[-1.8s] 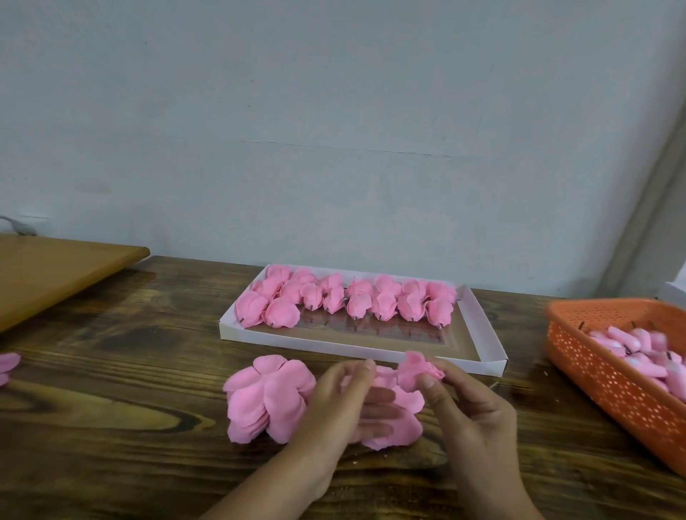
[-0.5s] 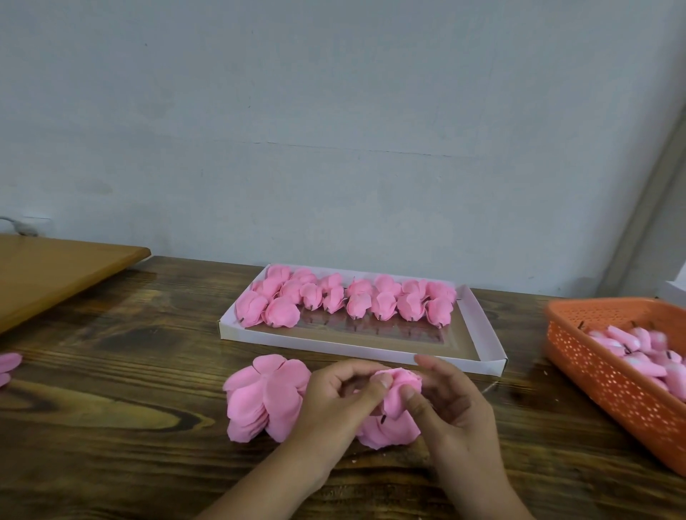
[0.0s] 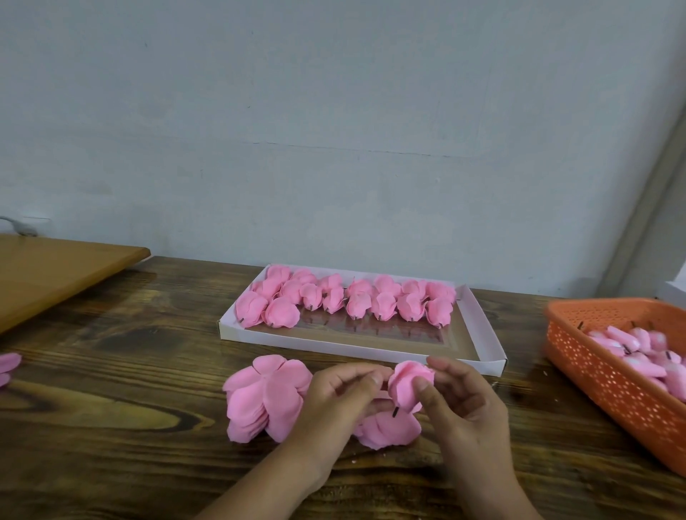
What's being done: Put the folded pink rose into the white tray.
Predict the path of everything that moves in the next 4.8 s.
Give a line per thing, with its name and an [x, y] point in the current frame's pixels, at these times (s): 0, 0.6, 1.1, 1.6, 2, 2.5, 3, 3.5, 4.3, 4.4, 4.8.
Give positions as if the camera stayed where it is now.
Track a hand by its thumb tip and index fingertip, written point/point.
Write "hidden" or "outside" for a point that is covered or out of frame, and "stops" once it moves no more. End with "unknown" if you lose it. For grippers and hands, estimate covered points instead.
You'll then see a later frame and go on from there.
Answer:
folded pink rose bud: [408, 385] [403, 391] [399, 394] [396, 408] [402, 400] [407, 408] [438, 369] [424, 373] [421, 375] stops
left hand: [382, 375]/[396, 370] [391, 379]/[401, 380] [384, 385]/[398, 387] [393, 389]/[397, 395] [402, 399]/[399, 399] [399, 403]/[400, 401] [373, 393]/[381, 381] [373, 393]/[376, 375] [379, 397]/[389, 387] [375, 394]/[385, 381] [361, 378]/[365, 342]
right hand: [414, 386]/[423, 367] [404, 400]/[412, 371] [397, 409]/[405, 376] [396, 398]/[384, 394] [409, 391]/[402, 383] [404, 402]/[396, 394] [447, 369]/[438, 366] [436, 374]/[425, 371] [432, 378]/[424, 372] stops

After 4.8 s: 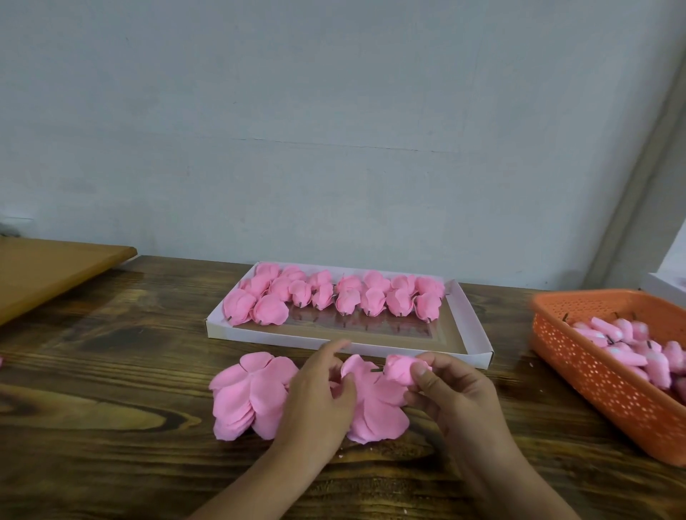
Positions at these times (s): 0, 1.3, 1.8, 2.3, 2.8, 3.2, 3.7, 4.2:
folded pink rose bud: [403, 370] [394, 376] [397, 385] [407, 389] [420, 386] [428, 386] stops
left hand: [348, 374]/[351, 337] [359, 353]/[364, 342] [385, 379]/[400, 386] [396, 370]/[420, 392] [406, 384]/[425, 400] [417, 418]/[420, 415] [413, 413]/[430, 434] [423, 392]/[438, 426]
right hand: [413, 371]/[406, 368] [405, 378]/[398, 375] [384, 387]/[391, 359] [387, 377]/[361, 367] [395, 354]/[368, 377] [404, 360]/[382, 387] [404, 360]/[385, 391] [409, 358]/[380, 385]

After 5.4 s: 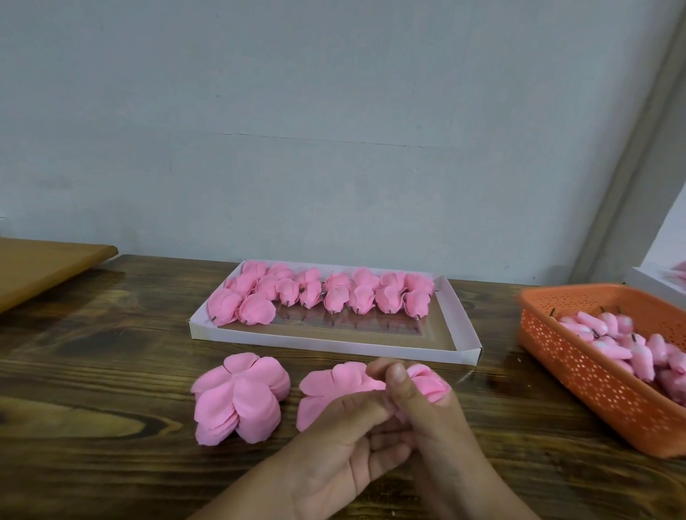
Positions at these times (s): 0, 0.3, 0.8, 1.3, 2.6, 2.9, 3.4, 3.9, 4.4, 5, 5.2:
folded pink rose bud: [420, 387] [423, 385] [422, 388] [421, 391] [389, 369] [382, 367] [384, 365] [381, 366] [382, 368] [383, 372] [382, 375]
left hand: [413, 405]/[428, 402] [418, 411]/[421, 386] [418, 410]/[411, 402] [416, 423]/[414, 401] [389, 387]/[391, 359] [379, 379]/[376, 353] [381, 386]/[373, 357] [376, 381]/[375, 373] [371, 377]/[370, 371] [359, 374]/[365, 354] [361, 371]/[364, 362]
right hand: [384, 380]/[362, 379] [399, 367]/[362, 371] [377, 368]/[366, 382] [378, 367]/[369, 384] [386, 368]/[366, 352] [382, 365]/[363, 366] [386, 368]/[366, 362] [373, 367]/[363, 355] stops

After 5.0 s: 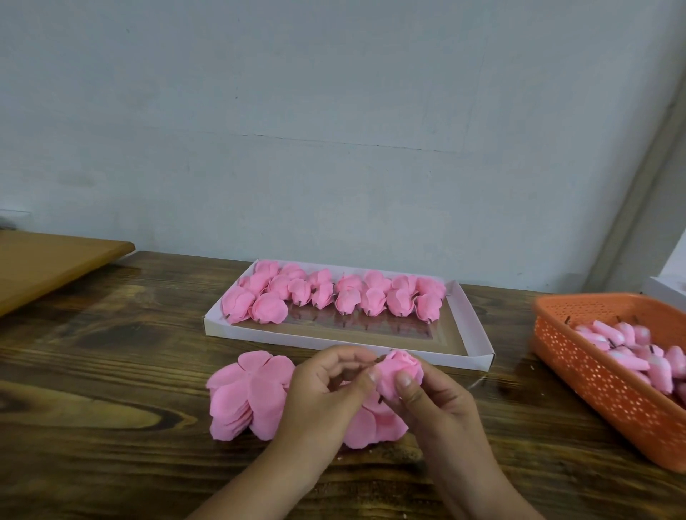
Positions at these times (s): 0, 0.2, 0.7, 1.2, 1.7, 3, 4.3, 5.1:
folded pink rose bud: [398, 374] [396, 377] [398, 381] [385, 379] [385, 376] [348, 397] [353, 399] [354, 402]
left hand: [373, 375]/[380, 356] [375, 372]/[379, 364] [416, 396]/[418, 369] [408, 389]/[404, 367] [383, 374]/[385, 363] [360, 337]/[366, 393] [347, 339]/[361, 390] [333, 345]/[325, 397]
right hand: [396, 371]/[378, 358] [392, 371]/[373, 357] [390, 386]/[383, 363] [394, 386]/[385, 358] [383, 392]/[386, 353] [363, 415]/[346, 431] [353, 438]/[363, 436] [370, 425]/[376, 440]

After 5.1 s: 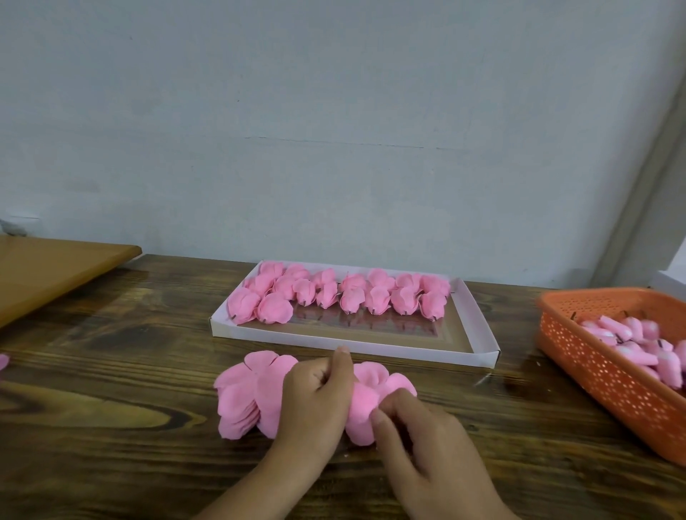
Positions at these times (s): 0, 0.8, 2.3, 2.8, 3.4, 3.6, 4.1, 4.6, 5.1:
folded pink rose bud: [359, 400] [369, 404] [316, 355] [320, 358] [324, 361] [324, 361] [326, 362] [334, 367] [334, 367]
flat pink petal sheet: [381, 397] [381, 397] [378, 402] [386, 392] [396, 403] [390, 397] [399, 388] [413, 401] [415, 411]
left hand: [338, 344]/[330, 395] [364, 356]/[341, 408] [305, 341]/[315, 370] [308, 342]/[315, 373] [312, 344]/[318, 366] [312, 343]/[320, 365] [312, 340]/[322, 362] [312, 336]/[322, 372] [312, 334]/[321, 377]
right hand: [375, 422]/[382, 437] [385, 412]/[413, 434] [393, 388]/[401, 400] [410, 396]/[418, 395] [410, 387]/[405, 368] [415, 380]/[404, 353] [424, 375]/[404, 328] [438, 366]/[422, 328] [410, 387]/[420, 365]

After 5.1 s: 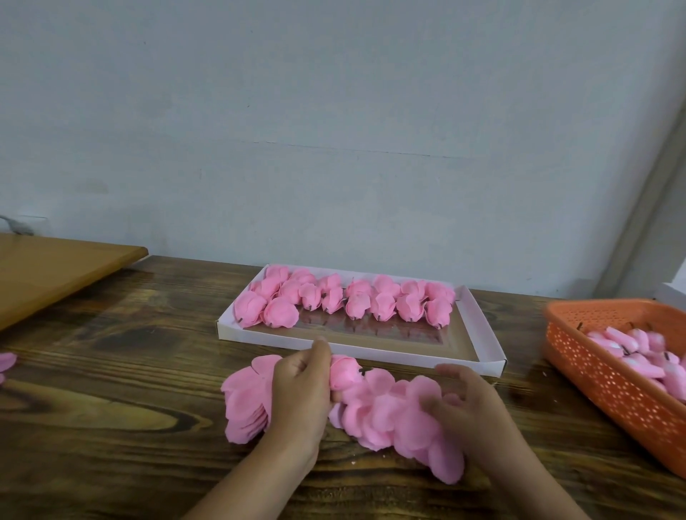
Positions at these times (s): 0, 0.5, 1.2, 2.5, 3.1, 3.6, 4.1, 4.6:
folded pink rose bud: [342, 373] [343, 373] [347, 377] [359, 394] [355, 389] [363, 398] [379, 396] [384, 387]
flat pink petal sheet: [422, 419] [434, 397] [411, 417] [386, 407] [380, 407] [375, 412] [393, 409] [401, 402]
left hand: [321, 339]/[329, 383] [321, 340]/[330, 380] [325, 342]/[328, 386] [342, 356]/[336, 408] [345, 391]/[362, 381] [364, 390]/[386, 396] [384, 358]/[406, 375] [384, 371]/[396, 380]
right hand: [418, 394]/[428, 373] [455, 357]/[451, 370] [414, 396]/[418, 409] [397, 401]/[372, 374] [400, 400]/[383, 359] [384, 416]/[371, 394] [402, 404]/[390, 386] [393, 416]/[394, 366]

